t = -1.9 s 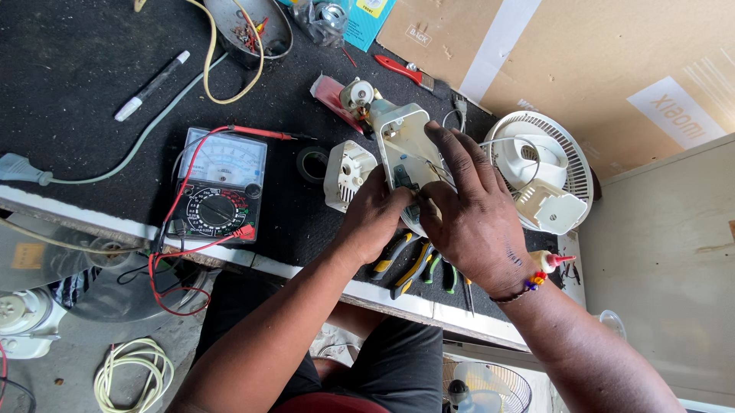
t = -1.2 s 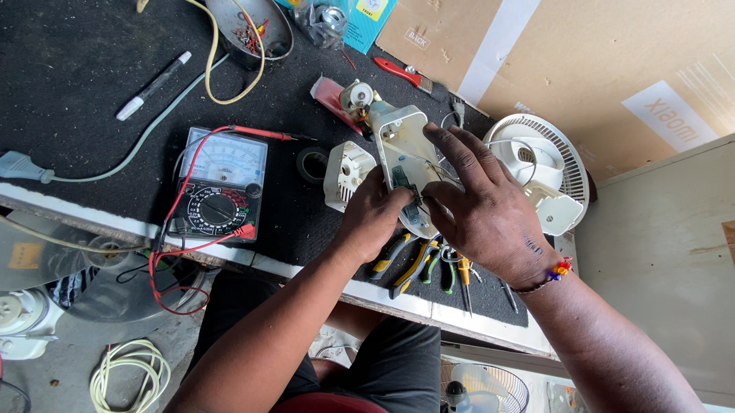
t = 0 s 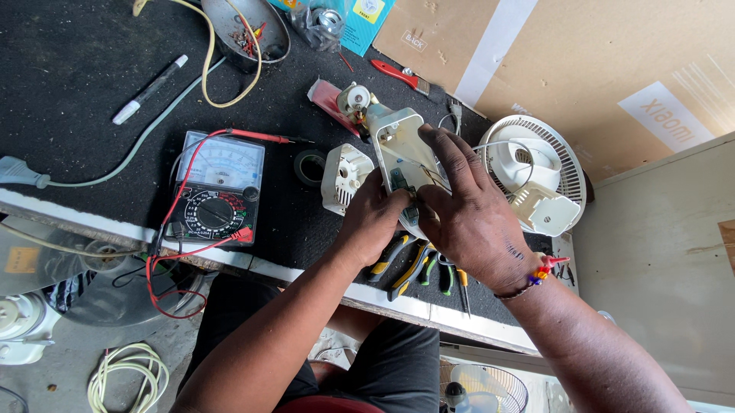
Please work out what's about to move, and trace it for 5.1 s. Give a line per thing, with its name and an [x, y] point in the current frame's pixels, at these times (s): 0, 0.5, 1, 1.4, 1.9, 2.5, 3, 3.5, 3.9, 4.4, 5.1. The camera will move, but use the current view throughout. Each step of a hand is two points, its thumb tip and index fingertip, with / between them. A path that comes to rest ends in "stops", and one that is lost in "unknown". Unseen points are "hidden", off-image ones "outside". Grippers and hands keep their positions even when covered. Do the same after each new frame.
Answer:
white plastic fan base with motor and wires: [401, 156] [402, 157] [400, 158] [400, 158] [402, 159] [394, 171] [384, 181] [375, 194] [372, 202] stops
left hand: [405, 196]/[411, 171] [408, 194]/[413, 170] [407, 194]/[409, 175] [406, 195]/[409, 176] [407, 194]/[411, 171] [400, 210]/[404, 189] [394, 215]/[384, 188] [392, 231]/[388, 226] [401, 255]/[383, 238] [385, 287]/[372, 281] [407, 282]/[420, 281]
right hand: [421, 204]/[427, 202] [425, 196]/[435, 200] [420, 211]/[423, 198] [419, 209]/[422, 198] [423, 204]/[431, 201] [478, 232]/[489, 200] [458, 221]/[464, 195] [438, 258]/[440, 255] [431, 273]/[433, 269] [425, 280]/[427, 274] [422, 286]/[425, 284]

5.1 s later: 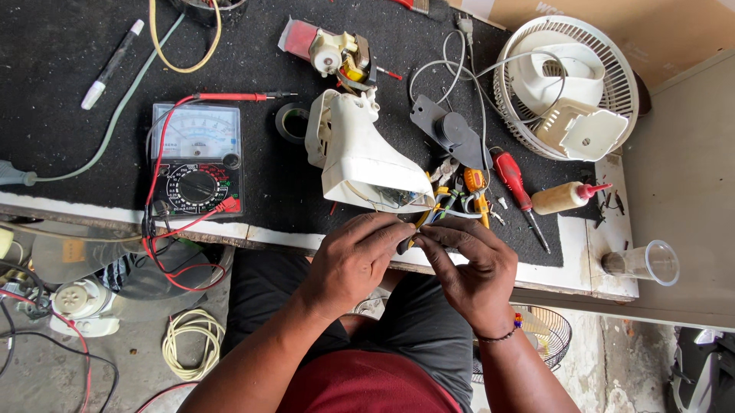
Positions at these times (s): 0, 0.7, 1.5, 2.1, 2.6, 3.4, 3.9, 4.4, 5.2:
left hand: [401, 234]/[415, 231] [404, 233]/[411, 231] [409, 237]/[417, 236] [411, 236]/[414, 236] [412, 237]/[417, 238] [410, 235]/[417, 238] [416, 233]/[421, 234] [414, 234]/[416, 236] [401, 237]/[407, 233]
right hand: [421, 236]/[423, 234] [432, 237]/[424, 237] [425, 242]/[427, 240] [449, 228]/[442, 225] [426, 241]/[420, 240] [454, 226]/[446, 234] [425, 243]/[431, 231] [425, 241]/[424, 245] [408, 242]/[406, 235]

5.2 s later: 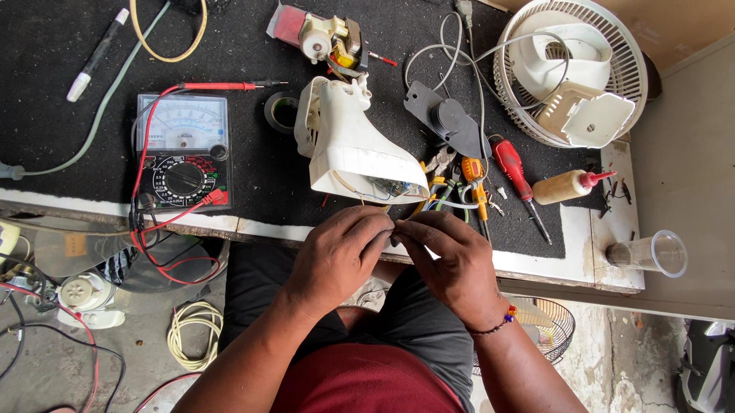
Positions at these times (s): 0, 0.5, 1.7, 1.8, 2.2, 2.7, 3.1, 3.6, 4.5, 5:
white plastic fan base with motor and wires: [353, 142] [353, 142] [368, 115] [365, 112] [356, 101] [365, 86] [370, 77] [377, 76] stops
left hand: [391, 227]/[397, 223] [358, 235]/[351, 227] [388, 171]/[368, 123] [389, 172]/[363, 116] [380, 152]/[342, 100] [377, 139]/[362, 87] [383, 136]/[366, 77] [387, 134]/[364, 75] [391, 135]/[366, 72] [393, 136]/[368, 73]
right hand: [398, 232]/[396, 225] [397, 227]/[394, 212] [413, 175]/[410, 170] [410, 172]/[407, 167] [400, 162]/[398, 159] [415, 135]/[413, 130] [388, 125]/[391, 125] [391, 101]/[390, 85] [399, 103]/[399, 89] [400, 107]/[399, 93]

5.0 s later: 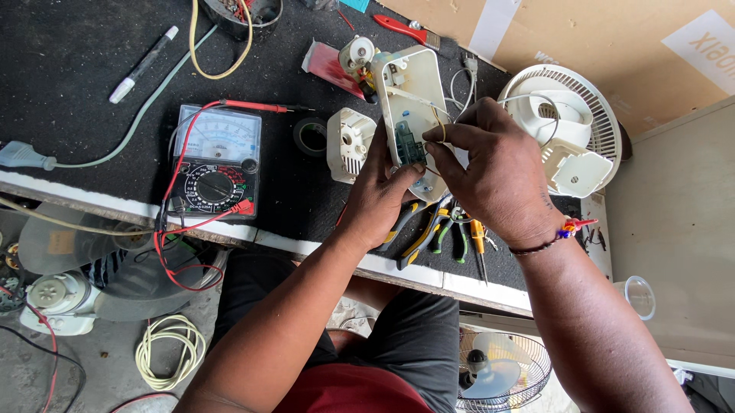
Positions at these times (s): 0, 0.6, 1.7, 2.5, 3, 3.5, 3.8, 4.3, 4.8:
white plastic fan base with motor and wires: [412, 116] [411, 115] [413, 118] [424, 116] [428, 120] stops
left hand: [420, 168]/[400, 112] [421, 167]/[400, 110] [422, 170]/[400, 111] [427, 165]/[405, 110] [433, 164]/[400, 103] stops
right hand: [431, 144]/[430, 133] [427, 146]/[428, 137] [429, 151]/[427, 143] [436, 156]/[437, 142] [440, 149]/[443, 145] [442, 154]/[445, 151] [443, 159]/[445, 152] [443, 155]/[445, 144] [444, 150]/[448, 144]

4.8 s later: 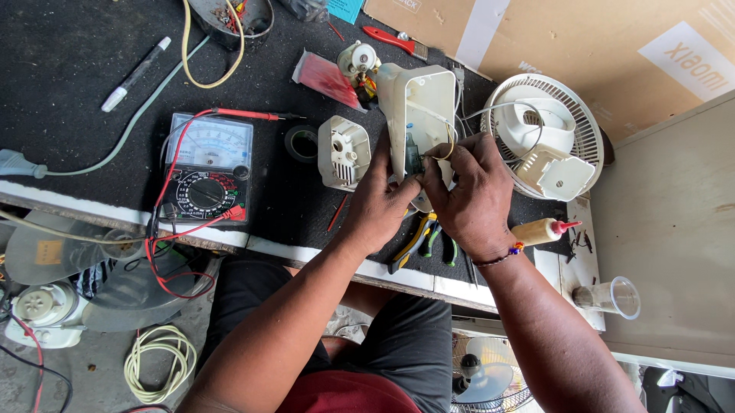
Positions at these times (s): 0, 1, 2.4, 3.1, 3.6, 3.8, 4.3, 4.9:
white plastic fan base with motor and wires: [419, 128] [418, 130] [423, 135] [414, 132] [446, 141] [447, 139] [429, 135] [407, 149]
left hand: [420, 173]/[390, 118] [421, 173]/[389, 117] [422, 178]/[390, 121] [409, 172]/[381, 119] [415, 181]/[404, 124] [417, 176]/[400, 118] [398, 162]/[381, 112] [393, 183]/[367, 139]
right hand: [430, 155]/[434, 150] [430, 162]/[430, 152] [425, 166]/[433, 161] [447, 176]/[470, 172] [426, 181]/[442, 152] [426, 180]/[441, 145] [458, 203]/[468, 167] [433, 224]/[434, 215]

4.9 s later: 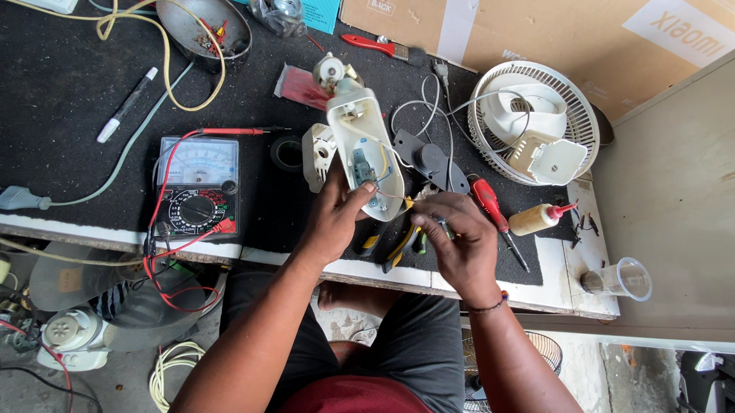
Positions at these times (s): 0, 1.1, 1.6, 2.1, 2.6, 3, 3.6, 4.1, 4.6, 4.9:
white plastic fan base with motor and wires: [364, 149] [357, 177] [347, 181] stops
left hand: [372, 184]/[346, 144] [379, 215]/[358, 214] [374, 246]/[351, 208] [362, 233]/[366, 227] [402, 225]/[394, 207] [404, 207]/[407, 200] [402, 224]/[412, 220] [410, 233]/[417, 220] stops
right hand: [413, 220]/[413, 211] [412, 217]/[417, 202] [416, 222]/[417, 215] [426, 218]/[426, 216] [435, 218]/[432, 217] [433, 224]/[435, 220] [424, 227]/[428, 214] [419, 230]/[421, 226] [417, 231]/[420, 231] [420, 230]/[421, 232]

